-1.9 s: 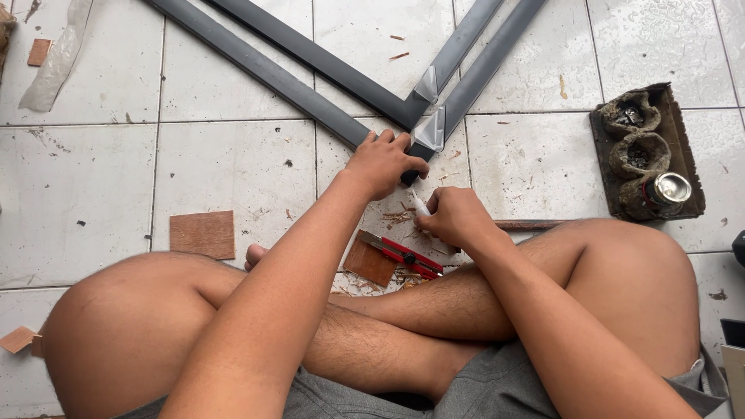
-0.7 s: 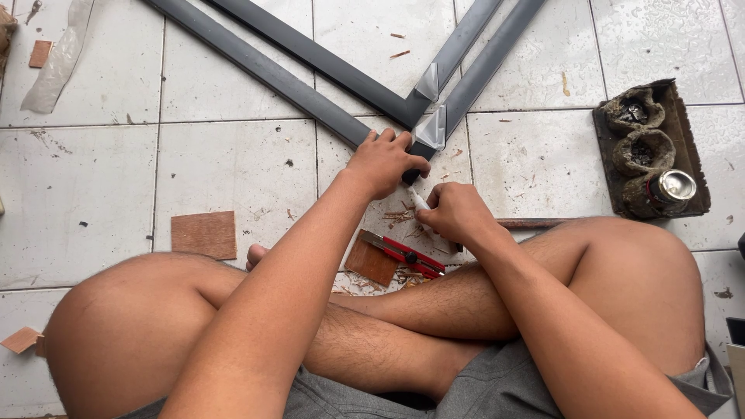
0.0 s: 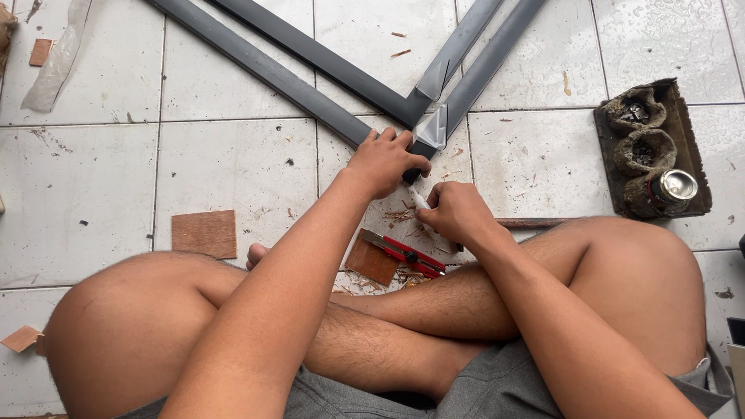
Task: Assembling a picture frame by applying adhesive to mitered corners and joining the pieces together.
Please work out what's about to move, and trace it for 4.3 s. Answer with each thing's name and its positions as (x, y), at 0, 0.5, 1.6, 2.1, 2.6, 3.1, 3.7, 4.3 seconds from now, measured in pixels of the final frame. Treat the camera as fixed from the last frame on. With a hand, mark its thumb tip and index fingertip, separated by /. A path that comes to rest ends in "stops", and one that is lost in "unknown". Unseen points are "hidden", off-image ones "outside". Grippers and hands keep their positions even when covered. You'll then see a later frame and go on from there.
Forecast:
small white glue bottle: (420, 201) (420, 202) (503, 159) (489, 160) stops
left hand: (399, 175)/(419, 173) (399, 176)/(418, 173) (400, 177)/(420, 173) (403, 177)/(420, 172) (409, 180)/(421, 166) (409, 181)/(423, 166) (370, 83)/(358, 124) (399, 176)/(400, 143)
right hand: (421, 213)/(433, 214) (420, 214)/(432, 214) (501, 172)/(511, 155) (525, 172)/(540, 156) (490, 171)/(490, 161) (481, 174)/(478, 163) (471, 176)/(465, 163) (463, 178)/(457, 165)

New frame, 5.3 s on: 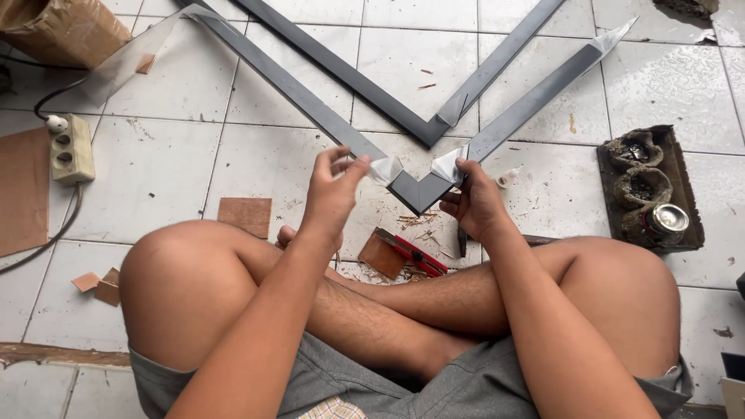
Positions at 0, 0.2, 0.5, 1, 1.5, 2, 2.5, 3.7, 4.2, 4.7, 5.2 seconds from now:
small white glue bottle: (505, 179) (505, 179) (505, 179) (505, 179) (505, 179) (505, 179) (505, 179) (438, 170) (427, 175) stops
L-shaped dark gray frame half: (417, 197) (410, 201) (413, 204) (401, 202) (406, 177) (396, 174) (396, 174) (392, 175) stops
left hand: (368, 154)/(348, 150) (354, 154)/(338, 166) (362, 159)/(355, 157) (364, 140)/(359, 130) (398, 178)/(389, 94) (411, 181)/(399, 132) (408, 184)/(398, 154) (406, 181)/(395, 156) stops
right hand: (461, 162)/(454, 174) (451, 177)/(449, 182) (448, 182)/(455, 187) (448, 186)/(446, 175) (434, 186)/(445, 158) (414, 197)/(428, 167) (434, 205)/(423, 171) (433, 185)/(426, 170) (419, 186)/(417, 174) stops

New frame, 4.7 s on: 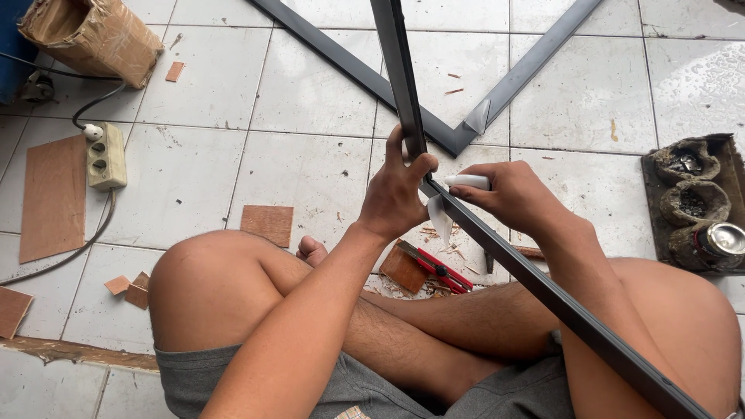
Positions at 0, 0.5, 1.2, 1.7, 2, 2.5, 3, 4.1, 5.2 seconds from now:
small white glue bottle: (468, 182) (467, 183) (472, 183) (546, 169) (554, 180) stops
L-shaped dark gray frame half: (426, 183) (425, 184) (425, 184) (425, 182) (427, 182) (424, 180) (440, 185) (437, 208) (447, 206)
left hand: (437, 191)/(431, 168) (437, 192)/(431, 169) (433, 191)/(431, 169) (437, 186)/(432, 166) (437, 186)/(430, 164) (435, 189)/(427, 162) (440, 152)/(398, 118) (419, 157)/(406, 140) (427, 192)/(416, 163)
right hand: (455, 192)/(455, 183) (456, 194)/(454, 184) (463, 193)/(461, 181) (539, 177)/(546, 163) (547, 191)/(554, 178) (483, 222)/(491, 168) (480, 203)/(480, 173) (485, 202)/(485, 186) (489, 191)/(491, 195)

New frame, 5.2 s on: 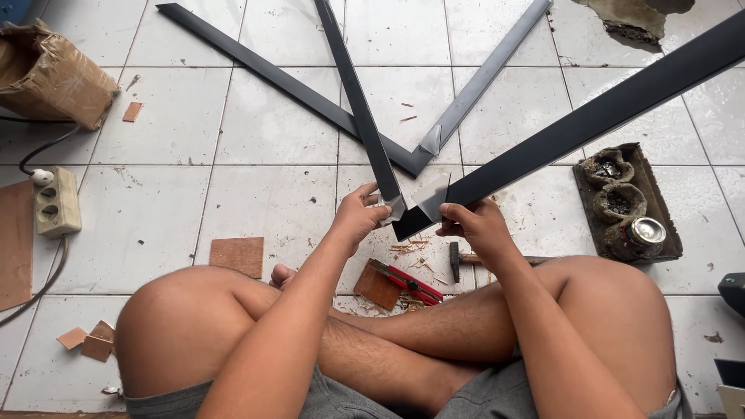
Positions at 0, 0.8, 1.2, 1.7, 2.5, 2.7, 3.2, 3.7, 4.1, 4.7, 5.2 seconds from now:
small white glue bottle: (499, 197) (499, 197) (499, 197) (499, 197) (495, 181) (453, 182) (423, 201) (416, 202) (415, 202) (415, 201) (420, 199)
L-shaped dark gray frame half: (406, 225) (409, 222) (416, 223) (418, 192) (386, 199) (385, 203) (386, 195) stops
left hand: (386, 213)/(375, 186) (331, 180)/(314, 174) (367, 176)/(363, 158) (433, 206)/(410, 164) (344, 187)/(324, 169) (339, 183)/(321, 175) (329, 180)/(309, 179) stops
right hand: (441, 208)/(444, 212) (446, 202)/(449, 210) (443, 202)/(444, 212) (414, 207)/(415, 192) (486, 184)/(485, 182) (441, 189)/(439, 184) (413, 211)/(415, 205) (407, 213)/(410, 203) (406, 212)/(410, 204) (404, 210)/(410, 203) (409, 207)/(416, 200)

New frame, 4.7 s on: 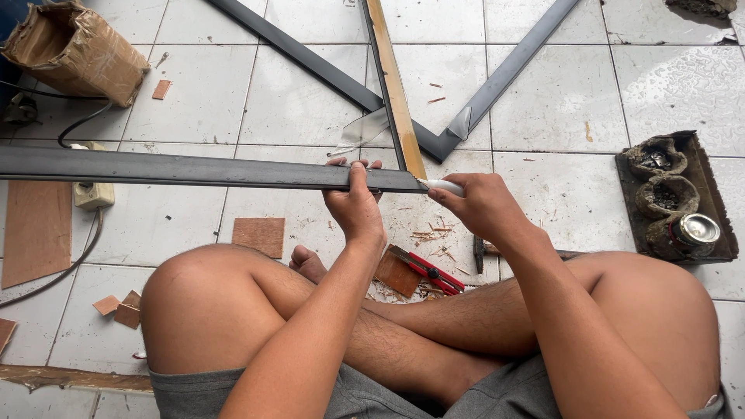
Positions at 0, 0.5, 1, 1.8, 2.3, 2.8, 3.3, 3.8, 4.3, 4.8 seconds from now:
small white glue bottle: (443, 186) (450, 184) (450, 190) (450, 190) (454, 188) (528, 178) (519, 187) stops
L-shaped dark gray frame half: (413, 182) (412, 178) (413, 178) (413, 180) (412, 179) (416, 175) (424, 179) (421, 189) (423, 186) (423, 193)
left hand: (356, 164)/(338, 161) (354, 162)/(334, 160) (354, 162)/(334, 161) (353, 163)/(333, 161) (353, 162)/(334, 162) (353, 168)/(336, 169) (360, 175)/(347, 177) (362, 183)/(348, 185) (365, 174)/(350, 175) (418, 164)/(410, 148)
right hand: (432, 195)/(438, 188) (438, 192)/(444, 185) (438, 197)/(444, 191) (439, 197)/(443, 192) (447, 192)/(449, 190) (520, 189)/(526, 175) (455, 163)/(467, 162) (410, 172)/(435, 165) (496, 154)/(489, 169) (426, 203)/(430, 154)

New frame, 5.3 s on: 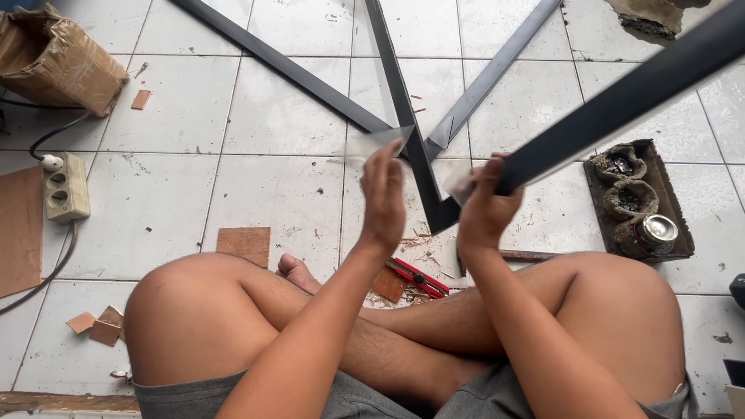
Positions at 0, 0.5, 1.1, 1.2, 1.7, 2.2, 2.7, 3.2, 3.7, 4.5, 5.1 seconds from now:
L-shaped dark gray frame half: (440, 216) (455, 221) (480, 210) (487, 204) (558, 175) (573, 171) (548, 169) (513, 155) (494, 70) (508, 50) (517, 29)
L-shaped dark gray frame half: (428, 150) (428, 150) (428, 150) (428, 150) (428, 150) (417, 165) (311, 171) (241, 156) (241, 156) (245, 161) (203, 168)
left hand: (391, 158)/(403, 137) (391, 153)/(400, 158) (397, 150)/(397, 151) (406, 147)/(404, 147) (483, 153)/(471, 143) (449, 156)/(434, 139) (343, 170)/(346, 150) (339, 142)/(336, 84) (355, 119)/(333, 92) (441, 112)/(442, 84) (379, 152)/(387, 129)
right hand: (501, 158)/(498, 156) (544, 155)/(526, 161) (479, 174)/(462, 166) (433, 192)/(435, 170) (513, 141)/(512, 125) (523, 138)/(528, 125) (500, 148)/(501, 132) (482, 146)/(467, 132) (461, 112)/(434, 128) (470, 154)/(453, 159) (494, 123)/(494, 119)

